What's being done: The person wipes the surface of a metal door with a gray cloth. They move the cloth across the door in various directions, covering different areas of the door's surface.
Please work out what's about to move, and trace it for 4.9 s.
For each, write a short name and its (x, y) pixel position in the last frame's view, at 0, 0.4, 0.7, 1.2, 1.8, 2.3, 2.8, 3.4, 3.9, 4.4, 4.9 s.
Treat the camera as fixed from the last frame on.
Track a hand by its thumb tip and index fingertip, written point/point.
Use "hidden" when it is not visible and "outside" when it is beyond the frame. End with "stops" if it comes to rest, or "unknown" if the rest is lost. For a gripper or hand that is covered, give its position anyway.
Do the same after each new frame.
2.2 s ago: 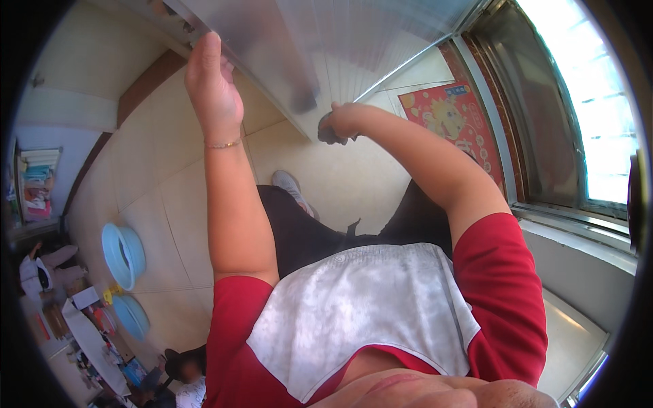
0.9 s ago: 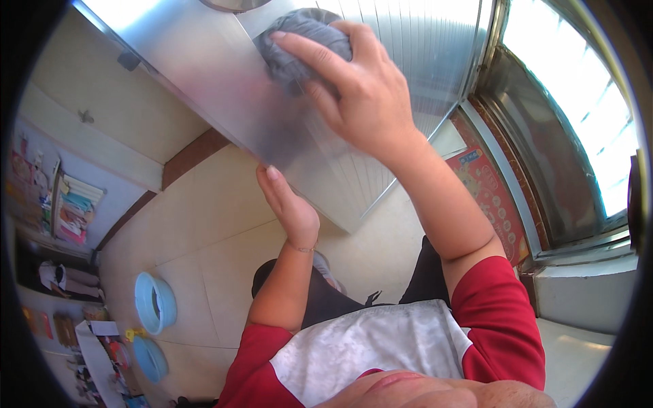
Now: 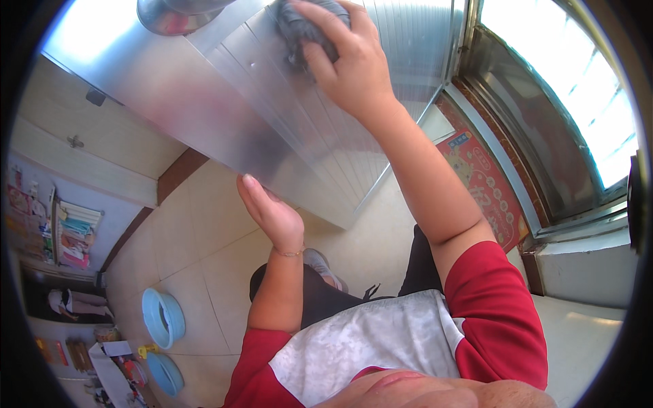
gray cloth: (306, 31) (342, 27) (375, 43) (338, 27) (341, 25) (299, 42) (262, 94) (246, 72) (261, 69) (259, 93) (273, 213)
metal door: (291, 97) (293, 95) (297, 96) (296, 93) (300, 96) (293, 101) (298, 103) (305, 92) (315, 88) (326, 85) (282, 118)
left hand: (243, 181)/(258, 167) (245, 177)/(257, 166) (251, 180)/(263, 179) (244, 177)/(258, 171) (248, 188)/(263, 175) (253, 189)/(267, 178) (250, 182)/(262, 174) (259, 185)/(265, 170) (263, 183)/(269, 168) (268, 183)/(274, 167) (314, 241)/(226, 202)
right hand: (314, 43)/(300, 7) (349, 22)/outside (381, 1)/(366, 8) (339, 13)/outside (331, 28)/(334, 14) (287, 61)/(288, 32) (257, 104)/(248, 86) (238, 89)/(223, 46) (243, 89)/(257, 43) (265, 68)/(266, 60) (271, 188)/(269, 182)

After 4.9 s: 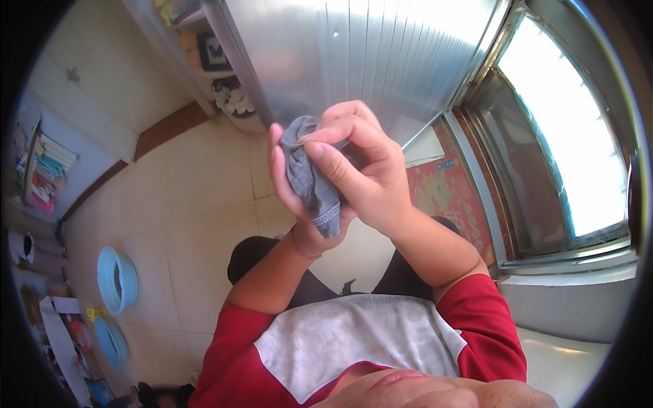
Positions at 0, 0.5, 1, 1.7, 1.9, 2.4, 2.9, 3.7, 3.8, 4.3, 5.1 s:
gray cloth: (311, 173) (323, 170) (335, 145) (332, 25) (315, 15) (320, 9) (324, 6) (324, 59) (321, 70) (329, 76) (340, 17)
left hand: (344, 211)/(261, 151) (298, 155)/(275, 123) (340, 175)/(300, 115) (271, 120)/(258, 103) (279, 120)/(270, 107) unknown
right hand: (317, 148)/(315, 142) (351, 151)/(354, 144) (326, 161)/(336, 121) (316, 33)/outside (300, 28)/outside (309, 26)/outside (314, 28)/(302, 3) (326, 24)/outside (327, 21)/outside (340, 18)/outside (336, 34)/(324, 8)

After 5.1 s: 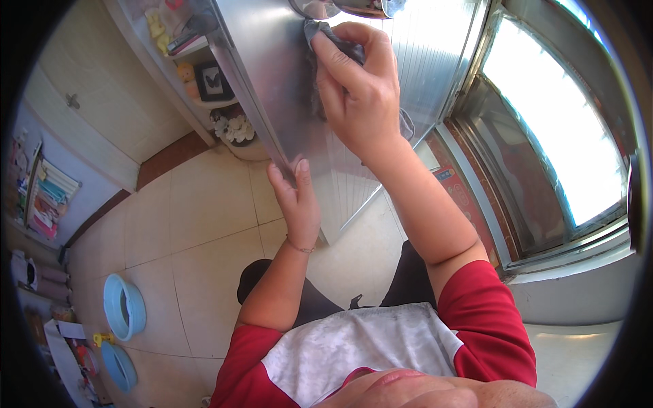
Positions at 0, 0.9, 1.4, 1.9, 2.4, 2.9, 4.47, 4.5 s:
gray cloth: (326, 51) (344, 88) (336, 147) (357, 165) (346, 169) (366, 151) (282, 119) (288, 131)
metal door: (352, 92) (354, 90) (352, 79) (350, 96) (350, 96) (350, 96) (337, 125) (336, 126)
left hand: (299, 163)/(289, 154) (298, 161)/(289, 151) (339, 184)/(275, 157) (351, 191)/(320, 161) (339, 178)/(307, 153) (344, 195)/(318, 142) (228, 161)/(264, 133) (228, 161)/(265, 133)
right hand: (324, 67)/(312, 44) (358, 58)/(354, 36) (359, 103)/(338, 86) (367, 121)/(356, 114) (369, 135)/(362, 121) (354, 144)/(370, 106) (285, 138)/(263, 132) (289, 148)/(268, 144)

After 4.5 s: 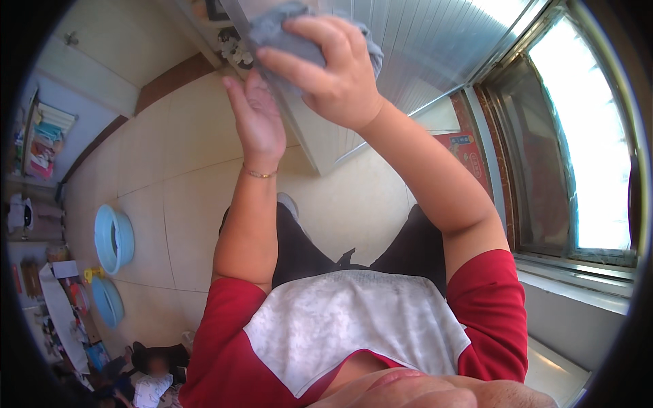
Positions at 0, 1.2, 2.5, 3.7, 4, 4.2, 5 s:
gray cloth: (298, 46) (340, 109) (334, 114) (385, 69) (403, 39) outside (398, 75)
metal door: (362, 51) (360, 55) (361, 53) (376, 40) (371, 36) (363, 29) (364, 31)
left hand: (218, 80)/(270, 51) (235, 65)/(265, 52) (262, 63)/(269, 53) (265, 72)/(275, 69) (266, 72)/(275, 66) (272, 80)/(279, 73) (263, 76)/(273, 71)
right hand: (296, 68)/(268, 58) (330, 138)/(311, 139) (343, 125)/(327, 116) (390, 84)/(387, 63) (410, 36)/(425, 14) outside (407, 67)/(428, 65)

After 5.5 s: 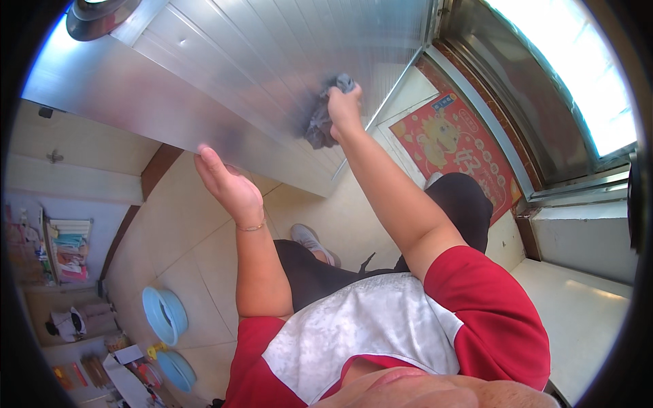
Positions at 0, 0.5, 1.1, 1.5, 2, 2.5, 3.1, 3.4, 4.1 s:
gray cloth: (326, 114) (271, 5) (357, 66) (280, 33) (343, 136) (297, 122) (248, 89) (287, 127) (297, 145)
metal door: (260, 71) (259, 76) (269, 73) (270, 70) (270, 75) (266, 84) (271, 98) (277, 95) (272, 102)
left hand: (200, 151)/(213, 141) (206, 159)/(215, 142) (201, 158)/(211, 135) (196, 153)/(212, 135) (198, 148)/(212, 137) (187, 140)/(202, 123) (209, 146)/(217, 135) (213, 148)/(218, 133) (200, 146)/(211, 130)
right hand: (331, 90)/(351, 83) (293, 8)/outside (358, 59)/(380, 49) (282, 57)/(292, 13) (346, 122)/(363, 113) (298, 100)/(324, 91) (249, 101)/(247, 50) (291, 143)/(285, 109) (295, 150)/(290, 123)

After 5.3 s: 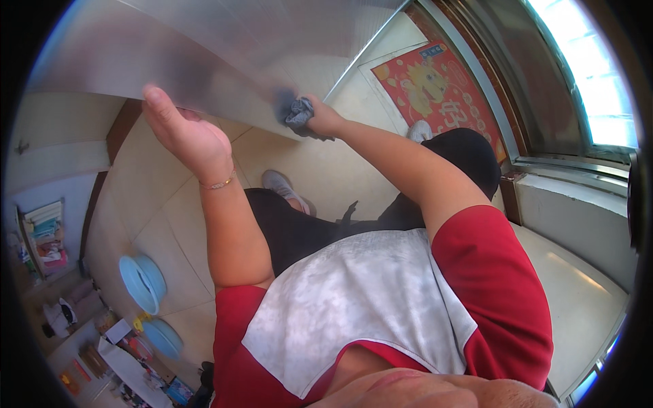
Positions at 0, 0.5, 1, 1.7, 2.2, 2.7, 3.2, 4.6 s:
gray cloth: (300, 115) (318, 133) (317, 111) (285, 76) (143, 23) (218, 85) (168, 9) hidden
metal door: (235, 41) (238, 46) (235, 51) (242, 33) (266, 6) (258, 8) outside outside
left hand: (144, 97)/(160, 69) (143, 93)/(159, 64) (147, 98)/(164, 68) (149, 90)/(165, 65) (137, 117)/(172, 61) (128, 116)/(170, 57) (143, 106)/(168, 65) (122, 52)/(132, 48)
right hand: (303, 124)/(300, 103) (318, 118)/(312, 121) (336, 88)/(321, 89) (286, 50)/(300, 42) (174, 39)/(125, 17) (240, 102)/(217, 112) (194, 29)/(163, 0) (359, 229)/(362, 233)

